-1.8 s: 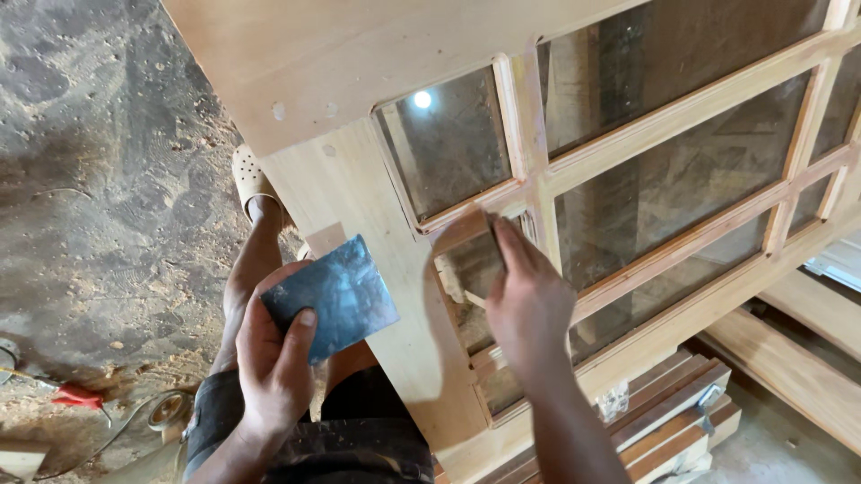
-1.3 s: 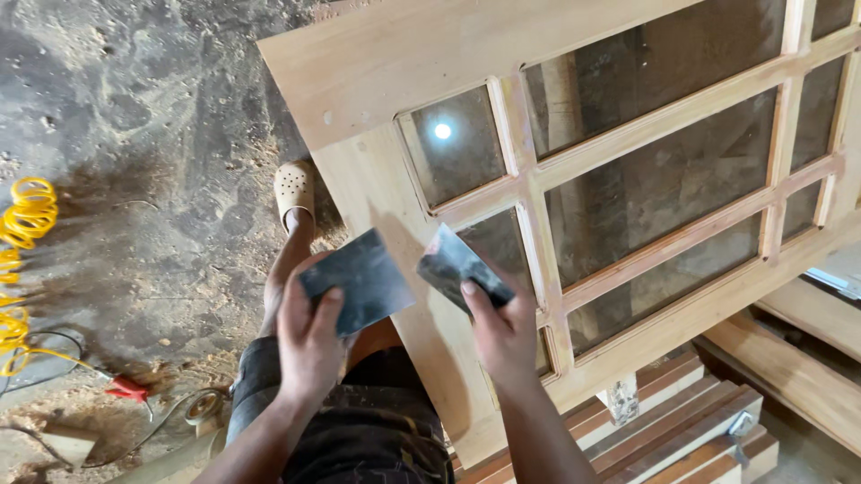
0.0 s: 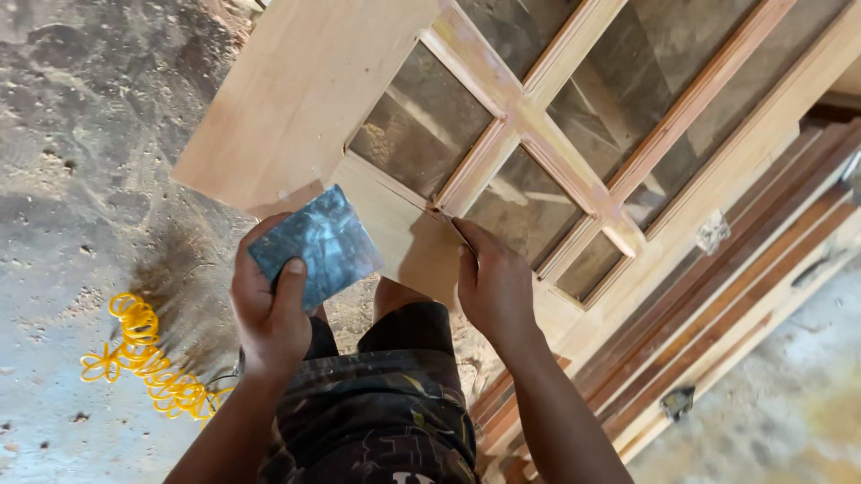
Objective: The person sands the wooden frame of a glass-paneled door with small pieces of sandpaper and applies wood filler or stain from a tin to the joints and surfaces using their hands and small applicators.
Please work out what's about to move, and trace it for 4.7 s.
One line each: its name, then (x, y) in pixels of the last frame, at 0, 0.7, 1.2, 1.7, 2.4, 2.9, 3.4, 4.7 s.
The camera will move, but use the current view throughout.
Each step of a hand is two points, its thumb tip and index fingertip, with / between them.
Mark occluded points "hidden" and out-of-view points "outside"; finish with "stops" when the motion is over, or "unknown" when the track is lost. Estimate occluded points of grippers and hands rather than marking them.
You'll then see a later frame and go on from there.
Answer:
bluish metal scraper blade: (318, 250) (300, 231) (391, 298) (551, 418) (584, 464) outside hidden (633, 401)
dark metal scraper blade: (459, 231) (421, 239) (468, 342) (572, 436) (570, 469) (574, 483) outside outside
left hand: (297, 264)/(285, 223) (274, 241)/(276, 201) (378, 297)/(384, 269) (544, 405)/(573, 385) (587, 459)/(596, 443) outside outside (646, 388)/(644, 403)
right hand: (467, 247)/(458, 219) (439, 260)/(426, 219) (463, 355)/(476, 321) (578, 443)/(582, 428) (570, 480)/(571, 461) outside outside outside

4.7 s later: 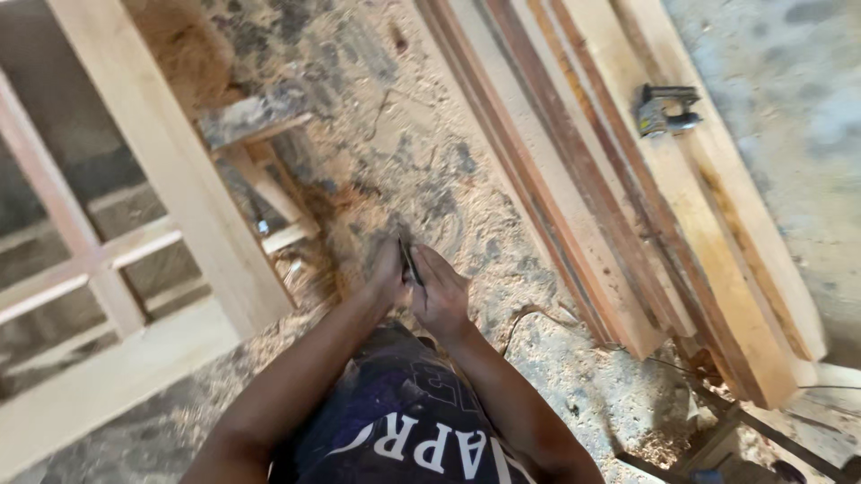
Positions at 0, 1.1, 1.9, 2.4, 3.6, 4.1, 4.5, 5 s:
bluish metal scraper blade: (402, 261) (420, 60) (478, 20) outside outside outside outside outside
dark metal scraper blade: (413, 265) (467, 61) outside outside outside outside outside outside
left hand: (402, 238)/(408, 251) (410, 57)/(395, 47) (472, 19)/(460, 7) outside outside outside outside outside
right hand: (420, 270)/(410, 243) (488, 68)/(471, 53) (517, 4)/outside outside outside outside outside outside

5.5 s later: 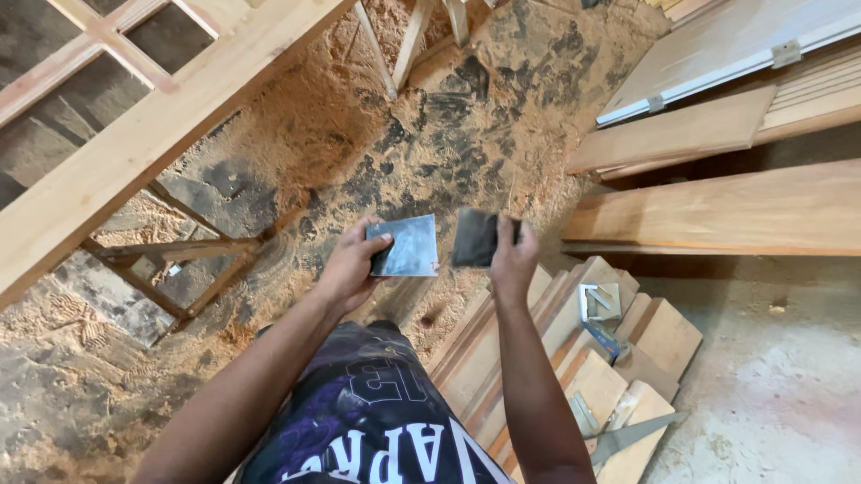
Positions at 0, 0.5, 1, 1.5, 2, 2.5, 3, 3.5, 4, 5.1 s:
bluish metal scraper blade: (402, 247) (394, 237) (421, 257) (444, 263) (452, 268) (455, 287) (430, 299) (399, 243) (369, 187) (456, 40)
dark metal scraper blade: (482, 238) (447, 261) (490, 258) (475, 249) (480, 263) (454, 278) (433, 290) (428, 270) (401, 188) (517, 75)
left hand: (385, 237)/(386, 232) (379, 228)/(375, 217) (414, 234)/(415, 226) (441, 285)/(450, 270) (450, 303)/(451, 260) (433, 301)/(449, 272) (421, 302)/(432, 280) (415, 280)/(432, 260) (372, 165)/(381, 173) (444, 19)/(440, 8)
right hand: (504, 224)/(497, 233) (451, 272)/(460, 273) (498, 244)/(505, 245) (487, 242)/(485, 242) (493, 255)/(490, 259) (465, 272)/(465, 273) (441, 289)/(438, 294) (439, 266)/(436, 270) (414, 212)/(408, 196) (528, 62)/(523, 64)

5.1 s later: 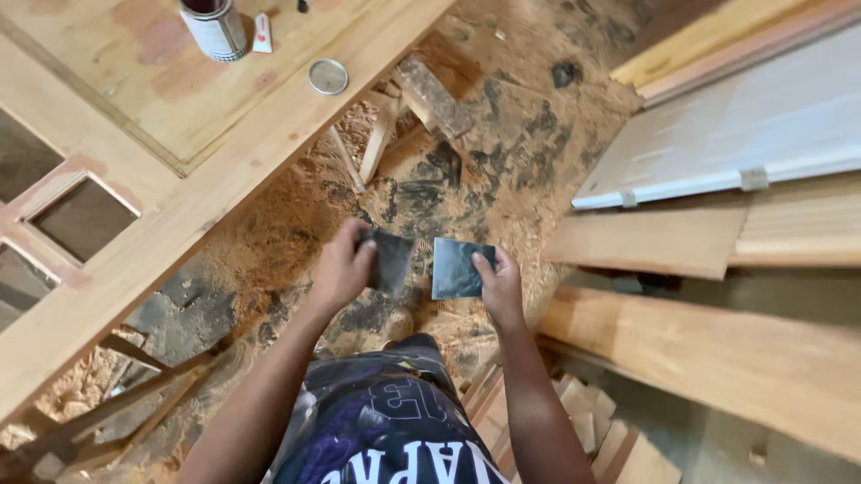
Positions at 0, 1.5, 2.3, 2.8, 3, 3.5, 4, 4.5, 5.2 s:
bluish metal scraper blade: (386, 259) (236, 151) hidden hidden hidden hidden hidden hidden hidden
dark metal scraper blade: (461, 269) (260, 141) (237, 128) (210, 81) (196, 63) (190, 44) outside outside outside
left hand: (372, 238)/(368, 226) (240, 154)/(245, 150) (225, 146)/(231, 141) (195, 98)/(204, 95) (186, 81)/(195, 83) (178, 54)/(193, 62) (142, 14)/(154, 12) outside/(148, 7) (139, 4)/(154, 6)
right hand: (472, 257)/(468, 255) (274, 74)/(280, 86) outside outside outside outside outside outside outside

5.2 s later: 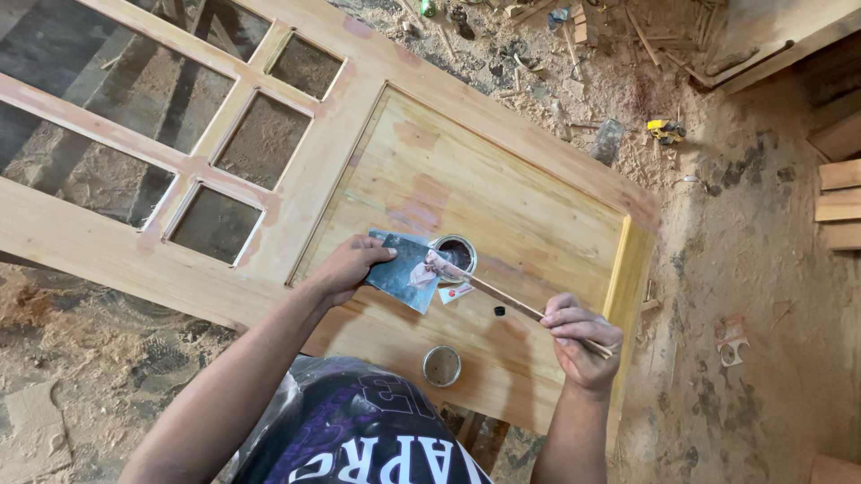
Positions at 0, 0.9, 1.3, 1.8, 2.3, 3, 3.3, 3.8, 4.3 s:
bluish metal scraper blade: hidden (365, 274) (378, 291) (444, 329) (483, 381) (460, 377) (453, 349) (472, 353) (477, 359)
dark metal scraper blade: (405, 270) (378, 306) (389, 321) (344, 324) (333, 323) stops
wooden stirring stick: (519, 307) (478, 276) stops
small white hardener tube: (455, 290) (455, 290) (455, 290) (455, 290) (455, 290) (430, 319) (384, 331) (420, 345) (430, 352)
left hand: (394, 251)/(398, 262) (355, 289)/(361, 291) (371, 303)/(373, 308) (329, 309)/(334, 312) (429, 322)/(433, 305) (425, 324)/(431, 308) (390, 324)/(395, 323) (417, 350)/(425, 344) (426, 350)/(427, 355)
right hand: (558, 339)/(557, 335) (468, 301)/(465, 293) (414, 308)/(399, 306) (465, 335)/(463, 334) (506, 371)/(497, 363) (480, 369)/(472, 358) (464, 329)/(459, 329) (477, 330)/(471, 326) (482, 337)/(476, 331)

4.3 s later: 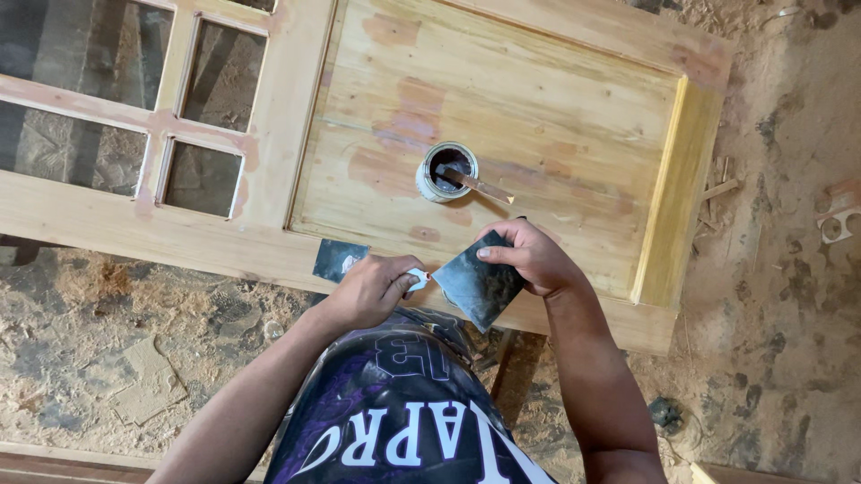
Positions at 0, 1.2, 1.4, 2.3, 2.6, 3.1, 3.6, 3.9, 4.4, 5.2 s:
bluish metal scraper blade: (480, 280) (478, 293) (511, 303) (499, 292) (481, 270) (413, 269) (316, 296) (315, 301) (323, 291) (309, 271)
dark metal scraper blade: (340, 261) (340, 261) (340, 261) (349, 263) (348, 264) (330, 277) (324, 274) (326, 275) (320, 274) (321, 267)
small white hardener tube: (417, 280) (426, 257) (445, 251) (500, 252) stops
left hand: (414, 278)/(417, 283) (424, 260)/(428, 252) (444, 253)/(448, 247) (344, 261)/(346, 224) (333, 280)/(330, 236) (314, 273)/(316, 259) (307, 268)/(314, 258) (310, 267)/(323, 259) (308, 260)/(321, 255) (309, 259)/(318, 256)
right hand: (483, 255)/(476, 249) (490, 270)/(482, 266) (521, 279)/(517, 273) (507, 281)/(495, 273) (489, 253)/(479, 248) (410, 258)/(406, 254) (333, 308)/(315, 299) (331, 316)/(323, 306) (346, 305)/(332, 297) (329, 294)/(315, 288)

